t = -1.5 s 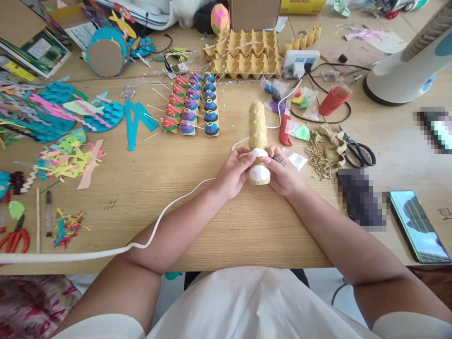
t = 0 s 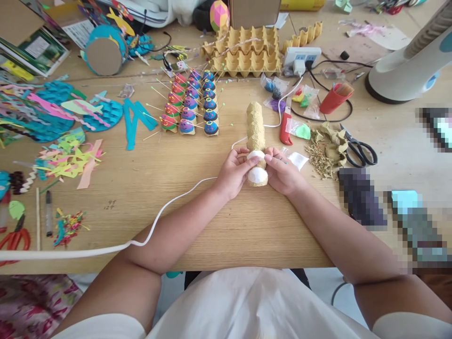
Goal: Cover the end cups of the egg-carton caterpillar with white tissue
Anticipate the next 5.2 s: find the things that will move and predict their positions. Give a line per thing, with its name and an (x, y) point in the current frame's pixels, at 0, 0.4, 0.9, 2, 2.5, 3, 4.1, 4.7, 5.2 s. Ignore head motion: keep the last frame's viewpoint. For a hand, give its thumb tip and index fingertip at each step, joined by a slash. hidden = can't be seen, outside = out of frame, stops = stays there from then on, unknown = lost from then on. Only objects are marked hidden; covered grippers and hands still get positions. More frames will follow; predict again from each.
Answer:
thin teal craft tool: (276, 160) (278, 162) (278, 161) (279, 160) (276, 152) (281, 158) (279, 154) (283, 153) (281, 156)
left hand: (263, 152)/(249, 148) (260, 150)/(251, 146) (259, 147)/(251, 146) (252, 140)/(253, 144) (247, 142)/(254, 139) (246, 144)/(252, 135) (250, 149)/(253, 142) stops
right hand: (264, 152)/(272, 154) (262, 153)/(273, 155) (266, 149)/(274, 154) (265, 152)/(273, 153) (291, 129)/(273, 143) (269, 148)/(273, 148) (267, 151)/(275, 153) (271, 146)/(281, 151) (266, 150)/(276, 154)

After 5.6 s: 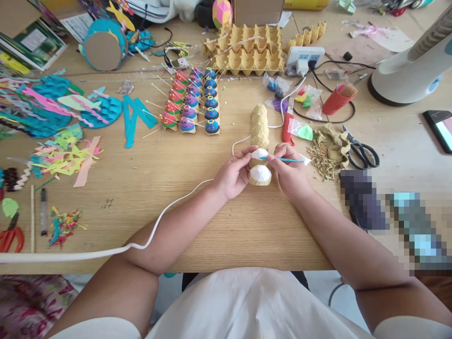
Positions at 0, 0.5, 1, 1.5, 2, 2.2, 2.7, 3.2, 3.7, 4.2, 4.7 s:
right hand: (265, 150)/(279, 157) (264, 151)/(277, 157) (269, 152)/(279, 156) (266, 152)/(279, 158) (266, 153)/(279, 159) (271, 152)/(281, 158) (265, 153)/(278, 159) (267, 151)/(280, 158) (262, 155)/(274, 158) (276, 147)/(283, 156) (269, 150)/(280, 158)

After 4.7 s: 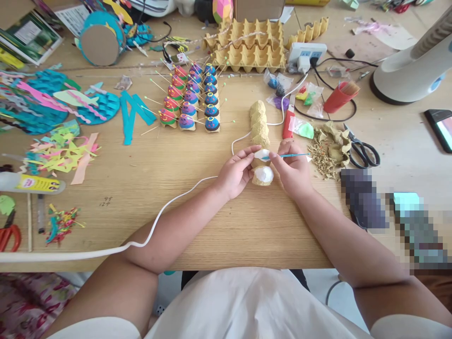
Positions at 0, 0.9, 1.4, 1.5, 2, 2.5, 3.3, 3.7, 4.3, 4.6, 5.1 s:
thin teal craft tool: (285, 155) (296, 151) (285, 162) (285, 162) (286, 161) (286, 160) (285, 161) (283, 160) (283, 161) (286, 160) (287, 161)
left hand: (257, 149)/(260, 143) (256, 144)/(255, 141) (259, 145)/(252, 141) (259, 145)/(253, 140) (256, 144)/(255, 142) (254, 144)/(256, 142) (259, 144)/(254, 141) (260, 146)/(253, 142) (259, 146)/(256, 142) (254, 140)/(255, 142) (258, 143)/(258, 143)
right hand: (270, 148)/(281, 156) (293, 133)/(288, 144) (272, 145)/(277, 155) stops

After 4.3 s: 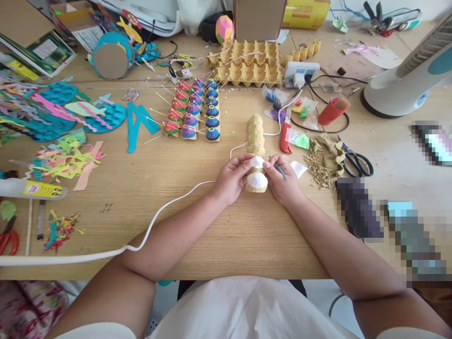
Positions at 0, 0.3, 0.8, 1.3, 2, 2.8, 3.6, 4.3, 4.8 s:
egg-carton caterpillar strip with white end cups: (256, 152) (255, 151) (257, 152) (262, 145) (260, 144) (260, 141) (260, 137) (261, 140) (260, 136)
left hand: (256, 156)/(254, 152) (252, 150)/(253, 152) (255, 153)/(255, 153) (258, 160)/(257, 155) (258, 160)/(255, 158) (258, 161)/(253, 158) (267, 168)/(256, 159) (258, 161)/(258, 158) (260, 163)/(258, 160)
right hand: (264, 157)/(271, 164) (269, 154)/(271, 162) (267, 156)/(274, 163) (269, 158)/(275, 162) (267, 163)/(275, 163) (265, 165)/(275, 164) (266, 160)/(274, 162) (269, 160)/(274, 162) (263, 166)/(274, 163)

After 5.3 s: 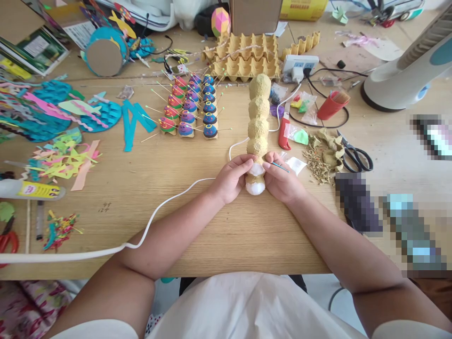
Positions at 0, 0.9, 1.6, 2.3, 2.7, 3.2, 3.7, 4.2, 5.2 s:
egg-carton caterpillar strip with white end cups: (258, 135) (255, 142) (257, 145) (259, 138) (259, 130) (260, 130) (259, 132) (259, 130) (259, 136)
left hand: (257, 154)/(255, 154) (259, 156)/(257, 153) (258, 157)/(256, 148) (261, 160)/(259, 151) (263, 163)/(254, 156) (261, 163)/(256, 156) (260, 160)/(255, 158) (260, 159)/(256, 159) (256, 155)/(255, 154)

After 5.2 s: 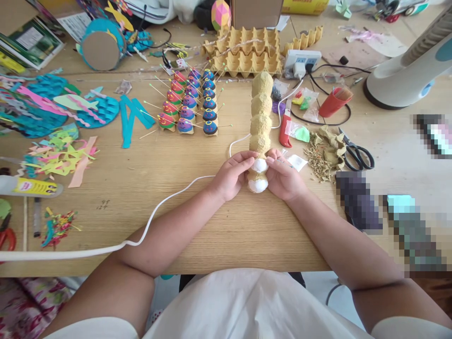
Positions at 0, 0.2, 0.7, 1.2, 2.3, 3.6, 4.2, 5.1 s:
left hand: (257, 153)/(256, 151) (259, 156)/(255, 152) (257, 153)/(254, 152) (256, 151)/(254, 150) (264, 160)/(253, 152) (261, 156)/(255, 153) (258, 154)/(253, 153) (254, 149)/(253, 150)

